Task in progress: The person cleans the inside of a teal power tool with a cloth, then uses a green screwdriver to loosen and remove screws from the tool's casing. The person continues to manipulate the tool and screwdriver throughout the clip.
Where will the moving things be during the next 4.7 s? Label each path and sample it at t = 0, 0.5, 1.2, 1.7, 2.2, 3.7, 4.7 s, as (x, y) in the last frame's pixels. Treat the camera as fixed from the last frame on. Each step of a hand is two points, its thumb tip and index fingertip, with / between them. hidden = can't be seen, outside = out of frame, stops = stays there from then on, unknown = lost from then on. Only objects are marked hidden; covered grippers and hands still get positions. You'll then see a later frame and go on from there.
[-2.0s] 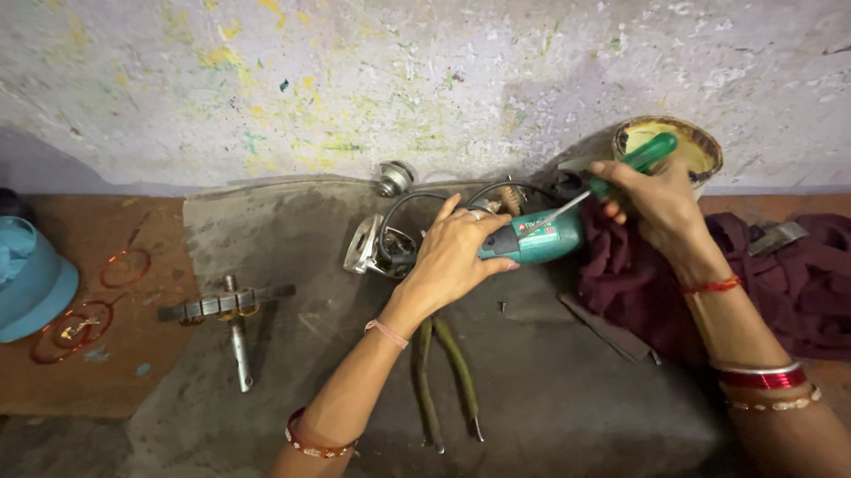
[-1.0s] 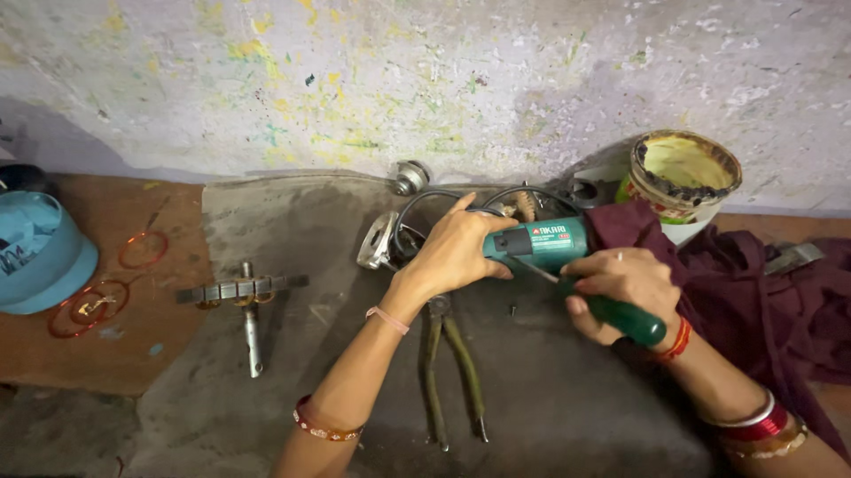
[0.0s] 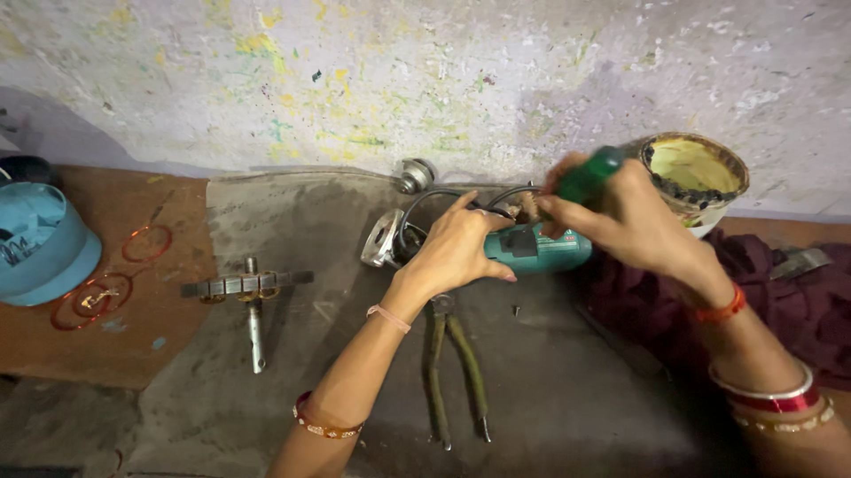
green-handled screwdriver: (574, 189) (553, 332) (630, 188) (641, 200) (622, 213) (599, 324) (594, 284)
left hand: (512, 282)/(511, 225) (510, 278)/(511, 224) (519, 276)/(527, 225) (525, 269)/(523, 222) (526, 271)/(524, 221) (519, 282)/(517, 229) (491, 285)/(515, 211)
right hand: (548, 203)/(550, 194) (561, 338)/(543, 320) (605, 190)/(621, 176) (618, 195)/(637, 187) (586, 210)/(616, 198) (566, 293)/(571, 295) (561, 286)/(566, 275)

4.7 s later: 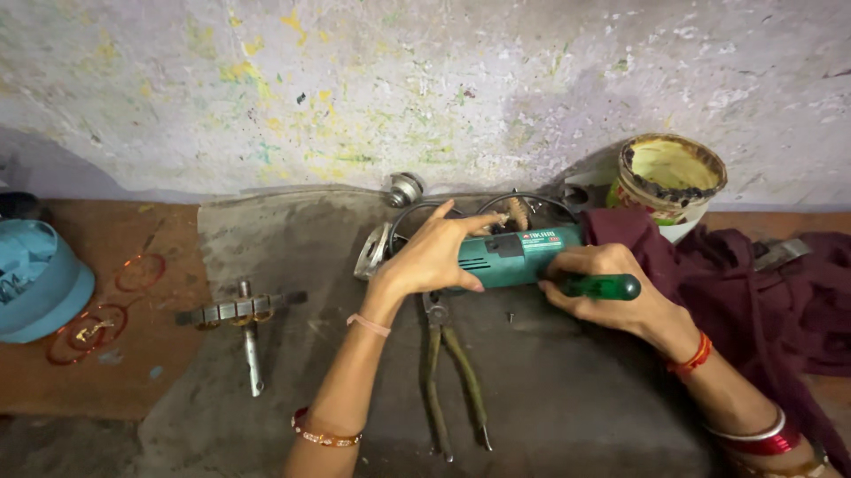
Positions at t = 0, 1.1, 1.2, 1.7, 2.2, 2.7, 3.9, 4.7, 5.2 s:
green-handled screwdriver: (580, 285) (595, 288) (598, 281) (594, 281) (560, 327) (636, 270) (623, 249) (577, 313) (607, 242)
small black plastic cover: (505, 244) (505, 244) (505, 244) (503, 251) (514, 284) (526, 318) stops
left hand: (480, 293)/(499, 219) (492, 289)/(492, 237) (492, 290)/(492, 238) (494, 290)/(493, 239) (496, 294)/(495, 245) (496, 293)/(495, 241) (498, 288)/(501, 234) (492, 281)/(499, 224) (500, 278)/(504, 223)
right hand: (548, 289)/(552, 279) (540, 275)/(551, 272) (543, 270)/(553, 273) (540, 271)/(547, 273) (529, 298)/(534, 292) (585, 246)/(592, 252) (580, 283)/(609, 279) (599, 324)/(595, 305) (568, 235)/(570, 221)

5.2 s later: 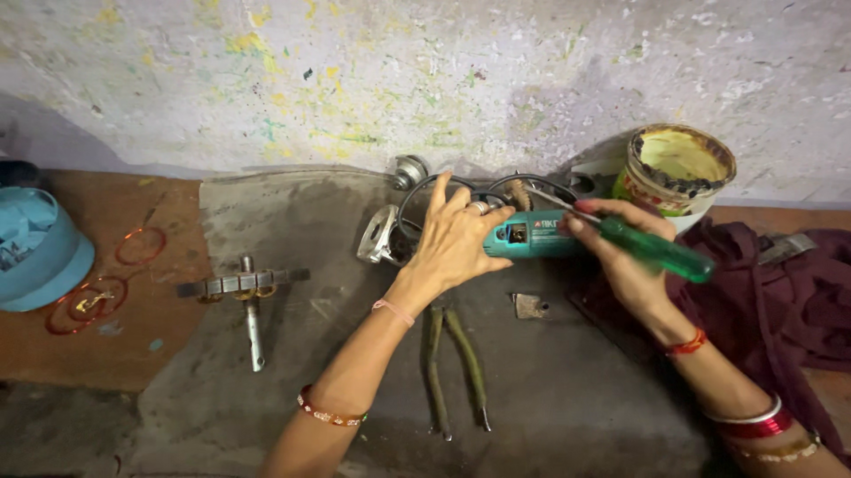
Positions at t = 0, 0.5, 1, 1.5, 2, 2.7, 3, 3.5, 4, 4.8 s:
green-handled screwdriver: (617, 232) (621, 227) (598, 240) (585, 234) (551, 238) (579, 225) (615, 199) (584, 244) (578, 260) (583, 242)
right hand: (577, 224)/(580, 210) (574, 226)/(574, 224) (558, 240)/(563, 234) (545, 235)/(545, 228) (535, 241)/(534, 235) (551, 227)/(545, 221) (576, 210)/(565, 208) (550, 237)/(547, 231) (553, 246)/(548, 242) (551, 238)/(545, 228)

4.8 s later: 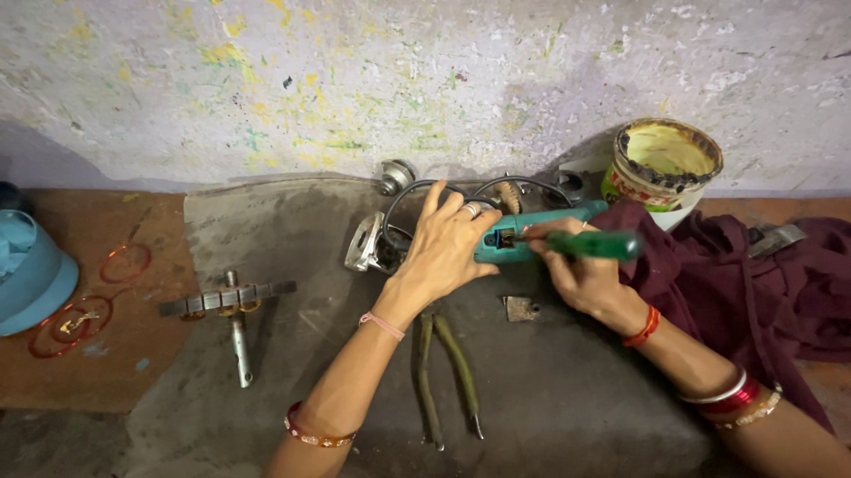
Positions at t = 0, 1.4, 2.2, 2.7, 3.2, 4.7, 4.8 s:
green-handled screwdriver: (574, 243) (601, 238) (596, 217) (609, 208) (609, 219) (591, 201) (590, 201)
left hand: (493, 274)/(498, 215) (495, 272)/(498, 214) (495, 270)/(497, 210) (496, 265)/(490, 228) (488, 256)/(490, 242) (481, 246)/(485, 240) (483, 247)/(486, 239)
right hand: (542, 239)/(536, 230) (559, 235)/(567, 224) (549, 223)/(557, 215) (571, 211)/(572, 208) (569, 221)/(573, 214) (556, 216)/(562, 208) (554, 214)/(561, 209)

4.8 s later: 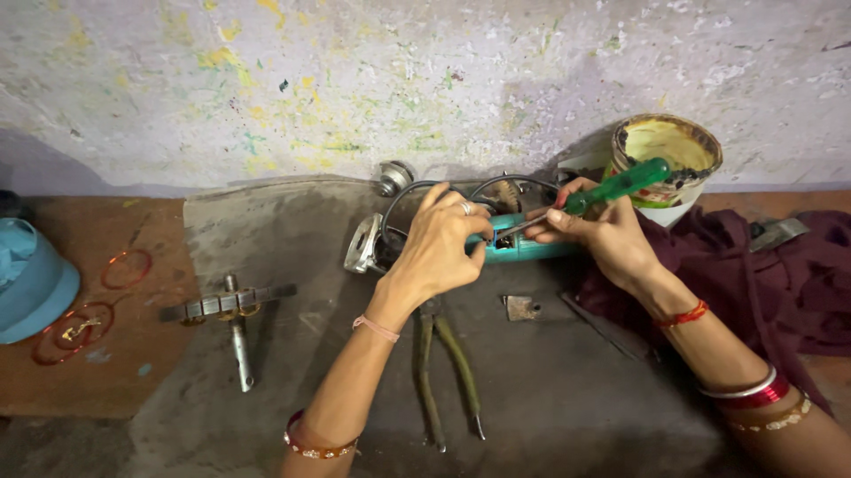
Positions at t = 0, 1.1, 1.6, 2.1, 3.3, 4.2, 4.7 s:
green-handled screwdriver: (589, 198) (588, 195) (591, 194) (593, 199) (588, 226) (598, 224) (611, 217)
left hand: (481, 246)/(485, 238) (487, 238)/(493, 228) (486, 241)/(496, 226) (482, 239)/(489, 229) (480, 241)/(489, 235) (477, 246)/(502, 229) (482, 239)/(489, 231)
right hand: (552, 212)/(559, 206) (555, 206)/(560, 195) (559, 205)/(568, 191) (559, 213)/(569, 198) (540, 233)/(553, 227) (561, 218)/(575, 223) (569, 212)/(581, 216)

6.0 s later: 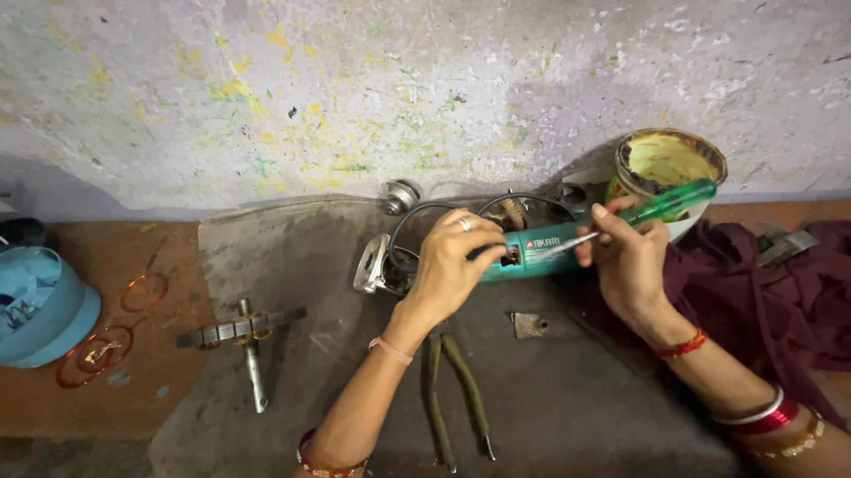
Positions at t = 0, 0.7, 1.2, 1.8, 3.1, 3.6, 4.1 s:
green-handled screwdriver: (628, 219) (607, 227) (601, 235) (543, 336) stops
small carbon brush with copper lead: hidden (489, 243) (493, 247) (497, 240) (505, 239) (506, 242) (508, 234)
left hand: (501, 250)/(499, 239) (485, 248)/(491, 239) (490, 248)/(489, 234) (491, 237)/(494, 221) (499, 238)/(498, 230) (501, 242)/(500, 239) (501, 243)/(500, 225)
right hand: (598, 210)/(605, 209) (578, 220)/(586, 220) (563, 231)/(573, 230) (518, 282)/(514, 266) (521, 239)/(514, 234) (518, 243)/(515, 235) (518, 235)/(520, 227)

